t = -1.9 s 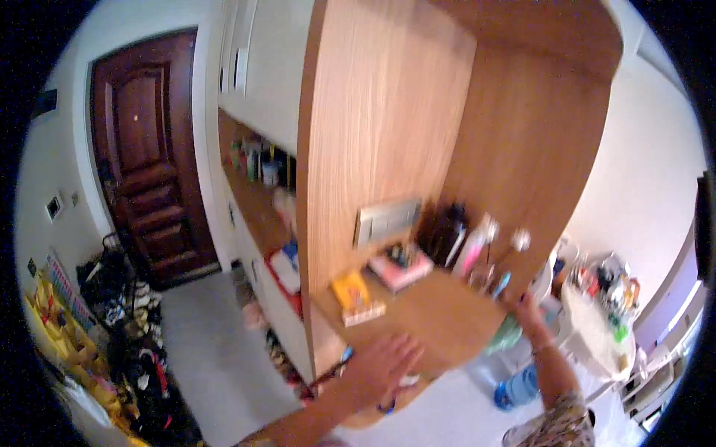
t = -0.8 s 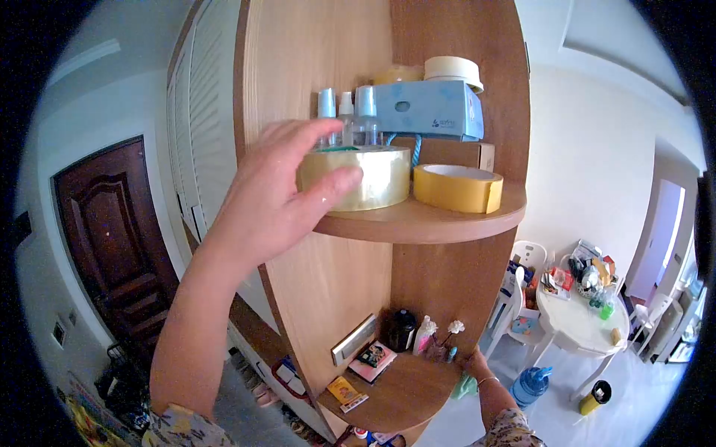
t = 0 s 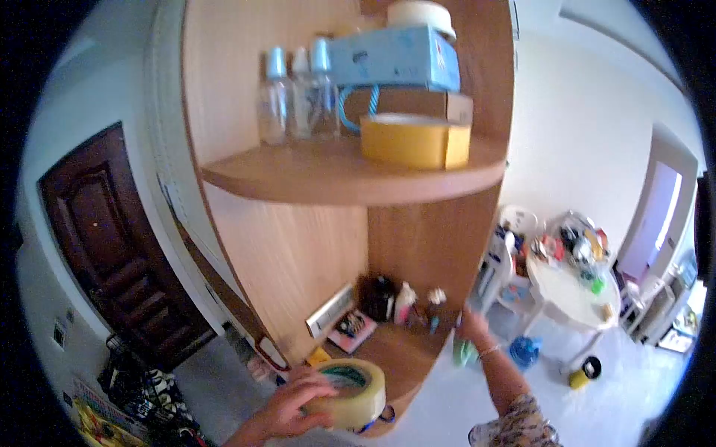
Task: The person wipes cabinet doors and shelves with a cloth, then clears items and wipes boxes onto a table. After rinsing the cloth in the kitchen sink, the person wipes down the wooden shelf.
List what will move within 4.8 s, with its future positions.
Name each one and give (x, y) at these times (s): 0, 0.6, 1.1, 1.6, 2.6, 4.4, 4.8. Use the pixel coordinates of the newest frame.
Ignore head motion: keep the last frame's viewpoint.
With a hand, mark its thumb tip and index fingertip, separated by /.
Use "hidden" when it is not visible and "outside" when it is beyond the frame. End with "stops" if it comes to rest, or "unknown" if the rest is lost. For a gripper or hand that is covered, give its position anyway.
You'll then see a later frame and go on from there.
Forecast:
green cleaning cloth: (464, 351) (456, 283) (448, 399) (485, 312) (514, 125) (428, 396) (505, 352)
large clear tape roll: (345, 393) (385, 367) (378, 356) (378, 358) (376, 364) stops
yellow tape roll: (415, 141) (454, 251) (473, 329) (374, 352) stops
white masking tape rolls: (421, 18) (421, 18) (421, 18) (421, 18) (421, 18) (418, 351) (418, 354)
left hand: (336, 420)/(332, 394) (383, 394)/(384, 378) (372, 379)/(372, 359) (323, 385)/(319, 364) (291, 104)/(296, 99) (322, 124)/(325, 127) (303, 117)/(307, 138)
right hand: (457, 320)/(464, 305) (434, 199)/(437, 139) (470, 376)/(469, 364) (380, 371)/(378, 362) (476, 38)/(472, 11) (426, 372)/(419, 351) (507, 307)/(505, 300)

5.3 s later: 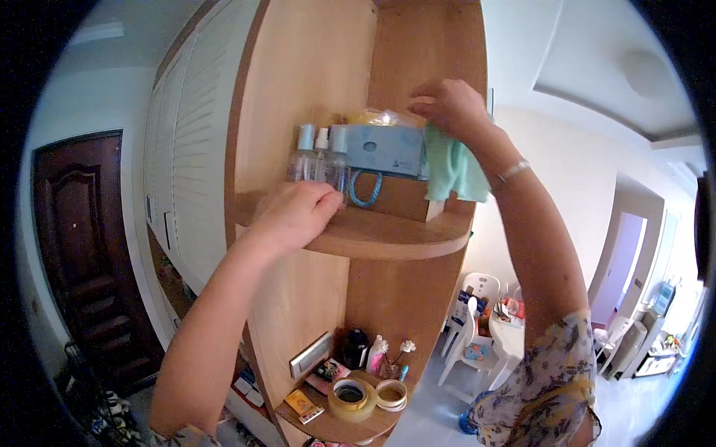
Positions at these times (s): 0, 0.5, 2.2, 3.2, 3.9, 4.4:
green cleaning cloth: (453, 168) (412, 157) (366, 414) (419, 303) (413, 304) (411, 307)
plastic bag with yellow contents: (375, 117) (362, 117) (344, 375) stops
clear spray bottle with blue cap: (303, 159) (303, 159) hidden (293, 174) stops
clear spray bottle with white cap: (321, 160) (321, 160) (321, 160) (321, 160) (325, 175) (326, 175)
left hand: (337, 197)/(329, 207) (333, 192)/(326, 205) (338, 197)/(332, 208) (363, 132)/(341, 121) (365, 137)/(334, 130) (363, 136)/(326, 136)
right hand: (419, 107)/(422, 101) (383, 111)/(383, 107) (366, 382)/(362, 376) (389, 235)/(407, 243) (385, 237)/(405, 244) (388, 235)/(401, 239)

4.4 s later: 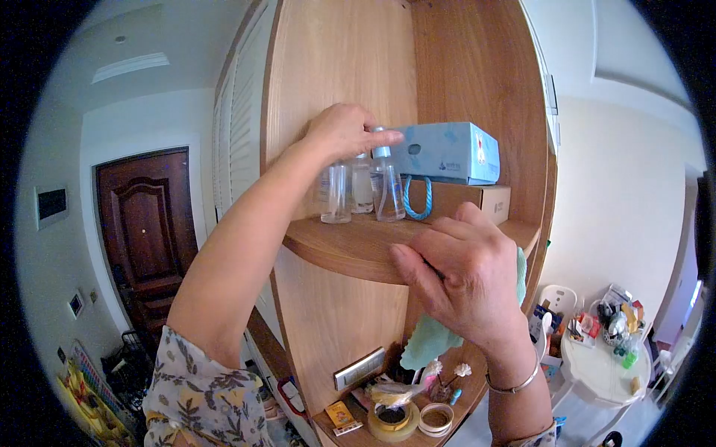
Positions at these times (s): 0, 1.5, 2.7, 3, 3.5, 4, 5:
green cleaning cloth: (428, 341) (423, 344) outside outside outside outside outside
clear spray bottle with blue cap: (335, 188) (249, 403) (329, 429) hidden hidden hidden (310, 405)
clear spray bottle with white cap: (361, 183) (276, 401) (350, 426) stops
clear spray bottle with blue cap: (386, 181) (295, 397) (369, 430) stops
left hand: (399, 138)/(362, 141) (294, 388)/(273, 376) (367, 415)/(356, 402) (343, 396)/(332, 392) (351, 394)/(344, 391) (339, 400)/(334, 383) (309, 412)/(306, 396)
right hand: (408, 251)/(425, 257) (389, 261)/(412, 270) (367, 444)/(382, 428) outside outside/(328, 439) outside outside

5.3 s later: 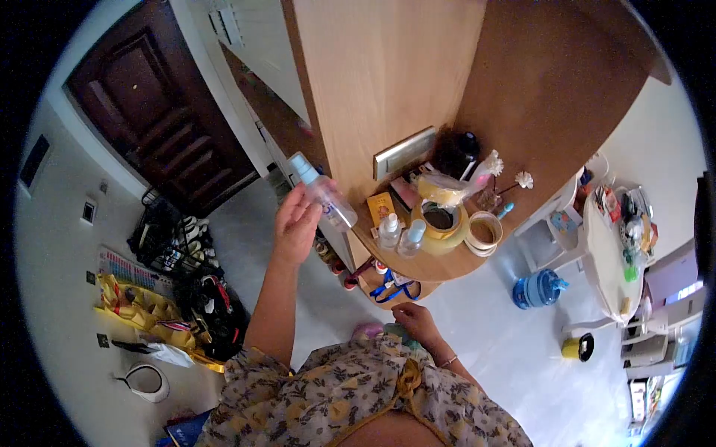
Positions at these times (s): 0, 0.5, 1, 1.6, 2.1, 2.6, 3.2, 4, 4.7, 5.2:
green cleaning cloth: (397, 332) (428, 306) (429, 306) (430, 306) (429, 305) (431, 306) (431, 307) (430, 305) (434, 304) (457, 308)
clear spray bottle with blue cap: (326, 194) (314, 189) (314, 186) (310, 187) (304, 187) (295, 187) (292, 189) (351, 220) (361, 210) (365, 220)
left hand: (317, 205)/(318, 179) (308, 203)/(304, 173) (307, 195)/(306, 172) (303, 198)/(301, 173) (297, 198)/(294, 172) (289, 198)/(286, 172) (283, 197)/(287, 175) (352, 234)/(342, 205) (367, 227)/(347, 197) (331, 1)/outside
right hand: (395, 312)/(396, 308) (448, 276)/(453, 283) (446, 276)/(453, 286) (446, 276)/(453, 286) (447, 275)/(453, 286) (447, 276)/(454, 284) (447, 275)/(454, 284) (446, 275)/(452, 285) (444, 275)/(455, 284) (472, 268)/(481, 270)

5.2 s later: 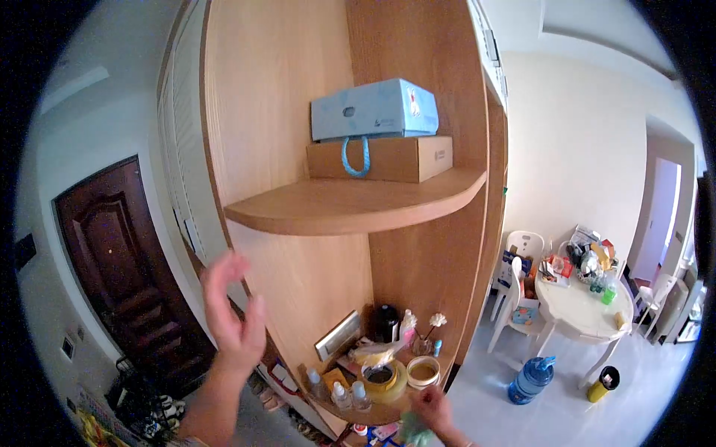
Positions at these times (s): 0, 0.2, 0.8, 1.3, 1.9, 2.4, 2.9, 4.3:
green cleaning cloth: (414, 429) (468, 307) (470, 234) (463, 236) (475, 249) (446, 272) (432, 283) outside
light blue box with rope handle: (374, 112) (374, 112) (372, 113) (368, 113) (376, 106) (333, 80) (301, 100) (159, 410)
flat brown cardboard box: (379, 158) (379, 158) (367, 160) (372, 164) (386, 172) (343, 163) (308, 171) (223, 436)
left hand: (257, 295)/(229, 256) (271, 151)/(271, 140) (325, 122)/(311, 138) (311, 119)/(318, 144) (308, 175)/(308, 167) (221, 204)/(227, 181) (203, 210)/(199, 167) unknown
right hand: (413, 398)/(422, 397) (499, 281)/(503, 280) (413, 156)/(429, 138) (444, 155)/(447, 137) (468, 160)/(468, 171) (445, 154)/(438, 174) (426, 162)/(424, 185) (249, 440)/(240, 399)

